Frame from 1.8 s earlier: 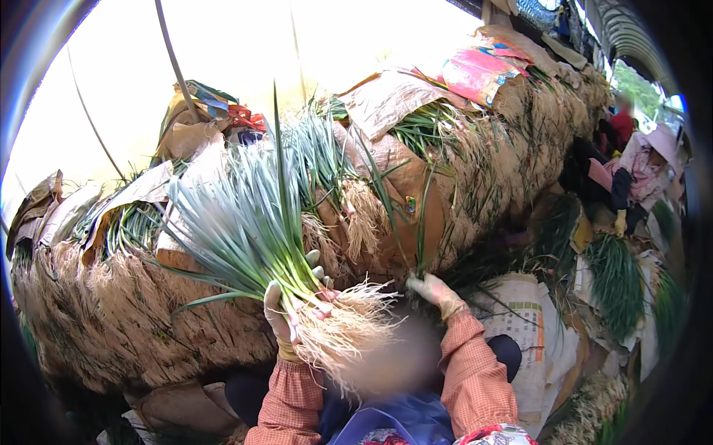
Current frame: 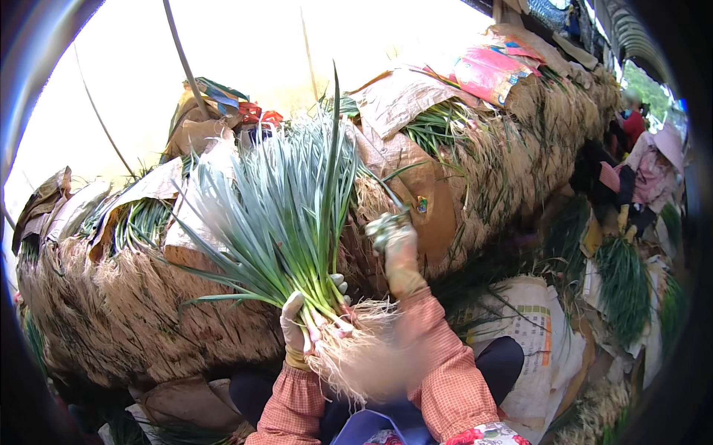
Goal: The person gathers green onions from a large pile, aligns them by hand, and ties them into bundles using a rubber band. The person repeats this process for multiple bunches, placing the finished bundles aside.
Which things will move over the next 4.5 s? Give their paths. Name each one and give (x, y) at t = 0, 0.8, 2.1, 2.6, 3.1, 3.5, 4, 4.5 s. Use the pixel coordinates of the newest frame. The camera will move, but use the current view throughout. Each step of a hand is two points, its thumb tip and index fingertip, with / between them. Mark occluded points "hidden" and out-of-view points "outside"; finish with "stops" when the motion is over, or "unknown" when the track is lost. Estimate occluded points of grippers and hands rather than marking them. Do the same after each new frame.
single green onion: hidden hidden (368, 225) (359, 219) (334, 234) hidden hidden hidden
single green onion: hidden hidden hidden hidden hidden (361, 220) (348, 226) (344, 232)
left hand: (294, 291)/(334, 276) (272, 283)/(323, 255) (281, 273)/(332, 254) (272, 274)/(326, 259) (282, 277)/(328, 261) (275, 279)/(318, 253) (287, 286)/(338, 272) (281, 291)/(337, 277)
right hand: (390, 213)/(382, 217) (388, 233)/(391, 224) (391, 284)/(373, 259) (347, 237)/(348, 237) (339, 227)/(337, 239) (372, 236)/(369, 238) (345, 251)/(347, 250) (342, 229)/(336, 234)

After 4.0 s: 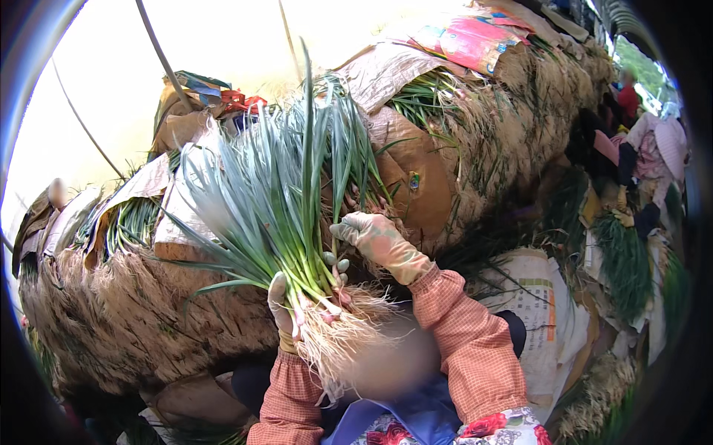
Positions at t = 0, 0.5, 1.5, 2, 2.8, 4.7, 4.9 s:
bunch of green onions: (284, 243) (280, 244) (288, 243) (300, 240) (294, 243) (79, 381) (89, 400)
single green onion: hidden hidden (359, 196) (351, 230) hidden hidden hidden
left hand: (277, 273)/(328, 254) (271, 279)/(327, 259) (277, 275)/(330, 252) (281, 274)/(349, 255) (283, 278)/(331, 259) (62, 382)/(56, 353) (71, 395)/(60, 363)
right hand: (335, 231)/(337, 231) (330, 208)/(324, 215) (388, 256)/(400, 251) (376, 230)/(357, 234) (364, 209)/(339, 203) (330, 314)/(322, 299) (188, 386)/(177, 343)

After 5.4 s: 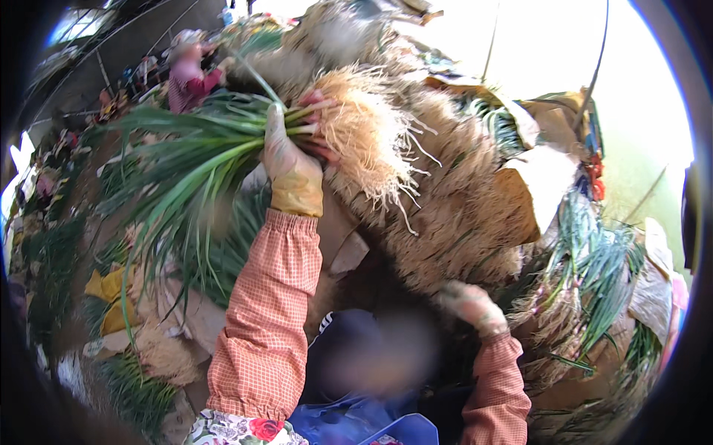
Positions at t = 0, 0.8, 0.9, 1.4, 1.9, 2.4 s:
bunch of green onions: (245, 136) (243, 276) (247, 280) (245, 265) (248, 265) (249, 248)
left hand: (270, 106)/(307, 95) (264, 306)/(267, 306) (269, 309)/(271, 309) (254, 301)/(250, 301) (239, 306)/(242, 312) (276, 296)/(276, 276)
right hand: (444, 300)/(448, 290) (306, 298)/(303, 289) (313, 302)/(307, 294) (287, 279)/(297, 261) (296, 291)/(283, 274) (334, 292)/(337, 282)

